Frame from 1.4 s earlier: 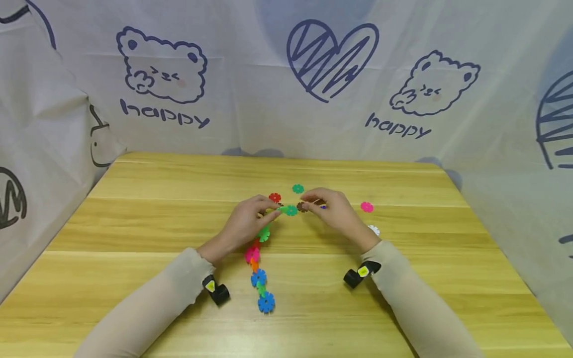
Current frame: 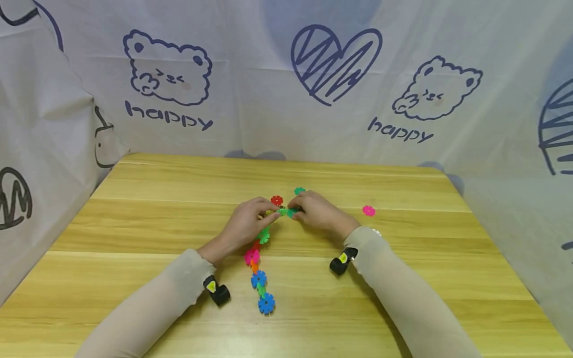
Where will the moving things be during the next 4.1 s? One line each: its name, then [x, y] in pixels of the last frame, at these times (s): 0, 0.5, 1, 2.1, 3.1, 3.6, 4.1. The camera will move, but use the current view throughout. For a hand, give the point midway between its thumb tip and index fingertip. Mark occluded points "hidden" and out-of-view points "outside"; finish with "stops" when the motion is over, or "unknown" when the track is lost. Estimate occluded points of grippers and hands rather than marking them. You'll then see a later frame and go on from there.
right hand: [288, 209] [290, 211] [294, 206] [297, 200] [294, 204] [292, 205] [293, 200]

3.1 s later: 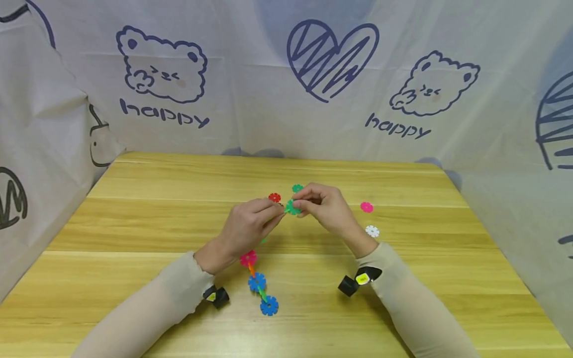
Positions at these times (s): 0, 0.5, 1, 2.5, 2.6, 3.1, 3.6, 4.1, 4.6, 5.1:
chain of colorful snowflake discs: [249, 259] [250, 260] [255, 258] [269, 269] [270, 269] [270, 271] [269, 271] [270, 271] [266, 267] [262, 260]
teal snowflake disc: [293, 207] [291, 210] [291, 204] [285, 211] [286, 212] [286, 213] [285, 214] [286, 214] [284, 212] [281, 205]
orange snowflake disc: hidden hidden hidden [352, 235] [352, 235] [352, 235] [351, 235] [353, 237] [342, 218] [322, 199]
right hand: [291, 201] [290, 203] [291, 198] [332, 209] [338, 211] [345, 227] [345, 231] [346, 233] [335, 219] [317, 199]

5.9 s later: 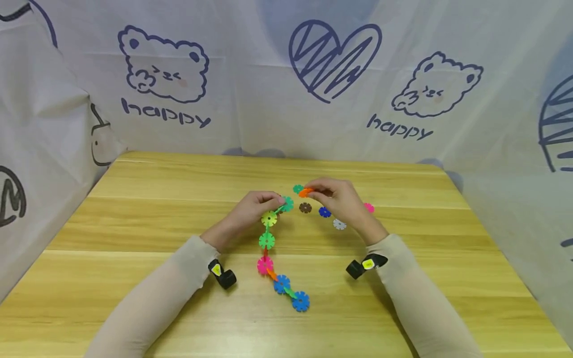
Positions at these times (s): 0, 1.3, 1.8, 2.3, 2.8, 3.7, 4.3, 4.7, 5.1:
orange snowflake disc: [306, 192] [300, 203] stops
right hand: [304, 191] [300, 199] [298, 202] [298, 200] [298, 199] [330, 212] [332, 220] stops

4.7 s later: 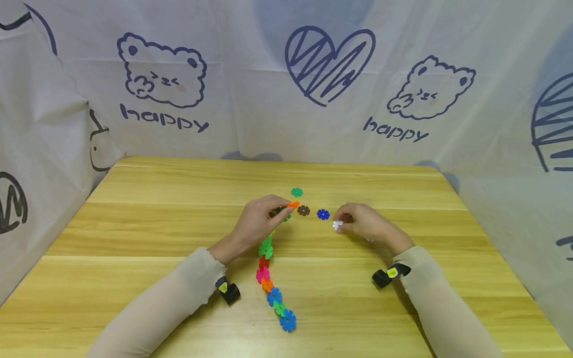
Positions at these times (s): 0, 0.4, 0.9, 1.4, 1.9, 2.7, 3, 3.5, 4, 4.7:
teal snowflake disc: [286, 216] [287, 216] [287, 217] [287, 217] [287, 218] [289, 218] [285, 220] [283, 221] [282, 221] [275, 222]
orange snowflake disc: [294, 205] [295, 206] [295, 206] [296, 206] [296, 207] [295, 206] [294, 209] [291, 212] [292, 210] [283, 215]
white snowflake disc: [338, 226] [338, 228] [329, 216] [323, 208] [311, 203] [305, 204] [302, 205] [298, 210] [299, 207] [292, 210]
right hand: [330, 222] [330, 222] [325, 212] [319, 203] [307, 197] [302, 195] [299, 199] [296, 203] [298, 199] [291, 200]

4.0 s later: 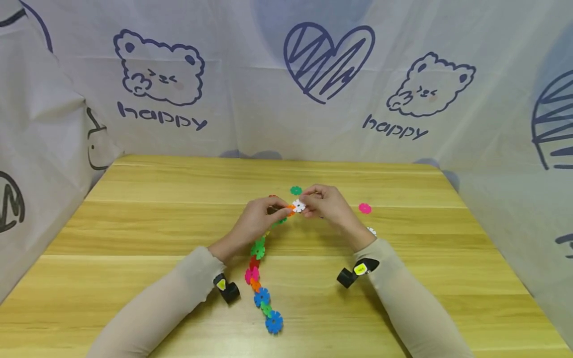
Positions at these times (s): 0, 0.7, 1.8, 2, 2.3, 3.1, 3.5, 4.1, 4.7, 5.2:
chain of colorful snowflake discs: [255, 262] [256, 261] [256, 266] [255, 266] [255, 267] [255, 266] [255, 265] [257, 262] [263, 259] [272, 261]
teal snowflake disc: [281, 220] [274, 221] [270, 227] [270, 227] [270, 228] [270, 228] [270, 226] [268, 222] [268, 217] [272, 217]
orange snowflake disc: [291, 209] [282, 213] [278, 216] [277, 216] [277, 216] [276, 217] [276, 216] [275, 211] [274, 205] [277, 204]
white snowflake disc: [298, 206] [291, 208] [285, 209] [285, 211] [285, 210] [284, 210] [284, 209] [282, 203] [279, 197] [282, 196]
dark blue snowflake disc: [322, 213] [322, 213] [322, 213] [321, 212] [322, 211] [324, 211] [324, 209] [311, 202] [298, 205] [291, 207]
left hand: [289, 208] [284, 205] [280, 208] [280, 209] [280, 208] [280, 208] [280, 207] [278, 203] [276, 198] [278, 197]
right hand: [297, 197] [290, 198] [314, 203] [316, 206] [316, 208] [319, 210] [317, 208] [308, 200] [296, 205] [292, 210]

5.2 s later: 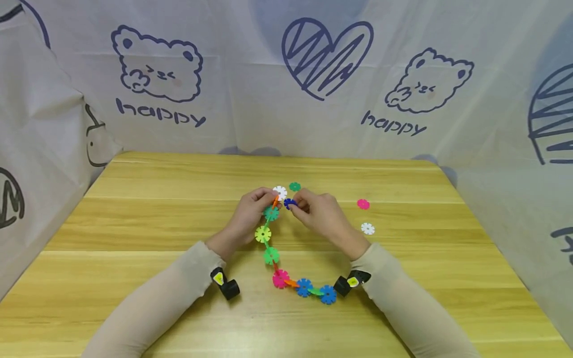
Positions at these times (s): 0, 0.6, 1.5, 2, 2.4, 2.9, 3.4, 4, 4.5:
chain of colorful snowflake discs: [271, 257] [273, 258] [274, 260] [281, 260] [276, 258] [290, 257] stops
teal snowflake disc: [271, 214] [273, 215] [275, 217] [276, 216] [272, 216] [278, 216] [271, 228] [265, 231] [264, 232]
orange snowflake disc: [276, 201] [278, 203] [280, 206] [280, 204] [275, 202] [279, 204] [268, 218] hidden hidden
white snowflake disc: [280, 193] [282, 194] [284, 196] [281, 195] [278, 194] [277, 193] [267, 201] [255, 211] [254, 211]
dark blue snowflake disc: [289, 203] [288, 204] [288, 205] [286, 200] [284, 202] [286, 200] [276, 211] [267, 212] [266, 213]
left hand: [277, 193] [279, 195] [281, 196] [279, 195] [275, 195] [279, 189] [274, 208] [267, 212] [267, 214]
right hand: [290, 206] [289, 207] [289, 209] [286, 205] [285, 208] [287, 204] [292, 203] [344, 210] [358, 223]

